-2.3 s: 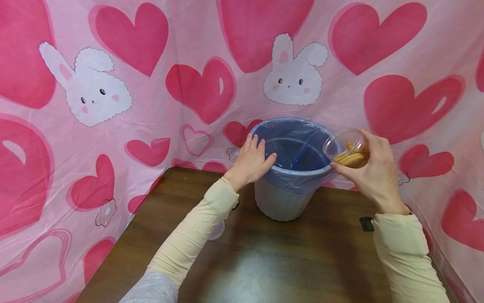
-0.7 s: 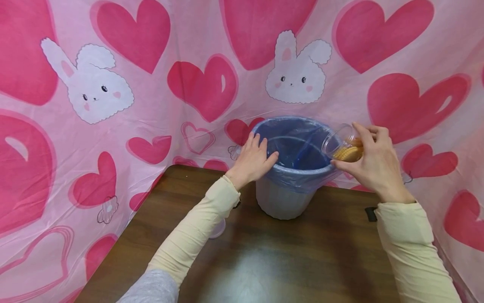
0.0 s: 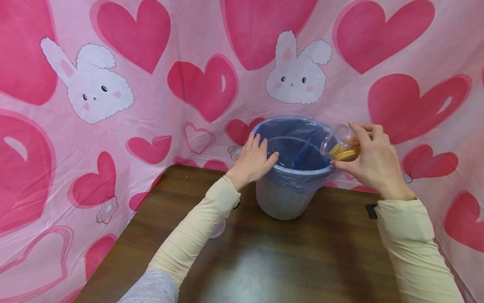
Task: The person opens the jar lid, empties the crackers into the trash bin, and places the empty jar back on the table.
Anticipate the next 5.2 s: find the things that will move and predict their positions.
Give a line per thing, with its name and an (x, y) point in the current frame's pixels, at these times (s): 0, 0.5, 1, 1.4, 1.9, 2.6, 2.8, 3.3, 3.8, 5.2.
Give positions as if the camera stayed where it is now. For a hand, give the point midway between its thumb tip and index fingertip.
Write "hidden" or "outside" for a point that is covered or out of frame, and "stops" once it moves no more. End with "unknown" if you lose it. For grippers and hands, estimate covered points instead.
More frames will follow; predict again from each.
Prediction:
bunch of yellow crackers: (346, 151) (344, 151) (342, 150) (340, 151) (338, 152) stops

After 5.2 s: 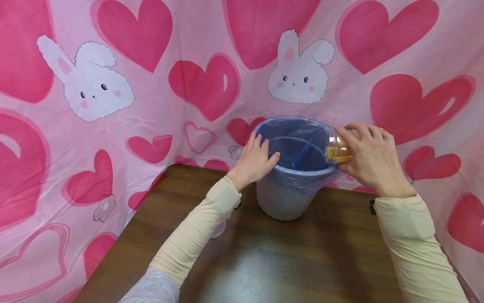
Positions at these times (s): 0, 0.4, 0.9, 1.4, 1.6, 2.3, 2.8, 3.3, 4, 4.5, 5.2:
bunch of yellow crackers: (339, 154) (339, 154) (338, 153) (338, 152) (337, 152) (336, 153) (336, 153) (334, 153) (326, 155) (332, 153) (332, 153)

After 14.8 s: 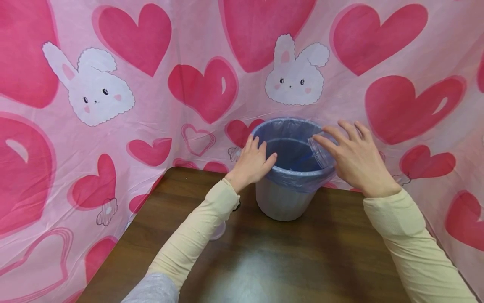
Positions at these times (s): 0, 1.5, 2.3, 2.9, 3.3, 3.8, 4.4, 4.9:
clear plastic jar: (324, 151) (334, 156) (340, 164) (344, 172) (344, 178) (344, 182) (341, 186) (335, 192)
right hand: (330, 152) (337, 161) (344, 168) (348, 173) (350, 178) (350, 182) (347, 187) (340, 194)

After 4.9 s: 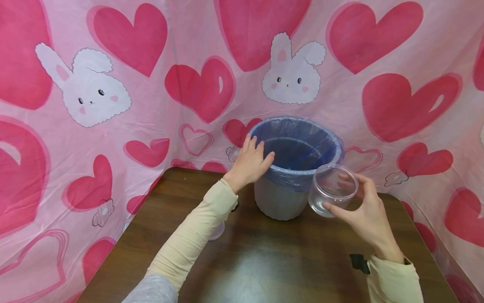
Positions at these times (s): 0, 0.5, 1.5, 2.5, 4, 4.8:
clear plastic jar: (333, 190) (325, 198) (310, 211) (300, 220) (289, 235) (286, 244)
right hand: (338, 192) (331, 199) (315, 212) (306, 222) (295, 239) (290, 247)

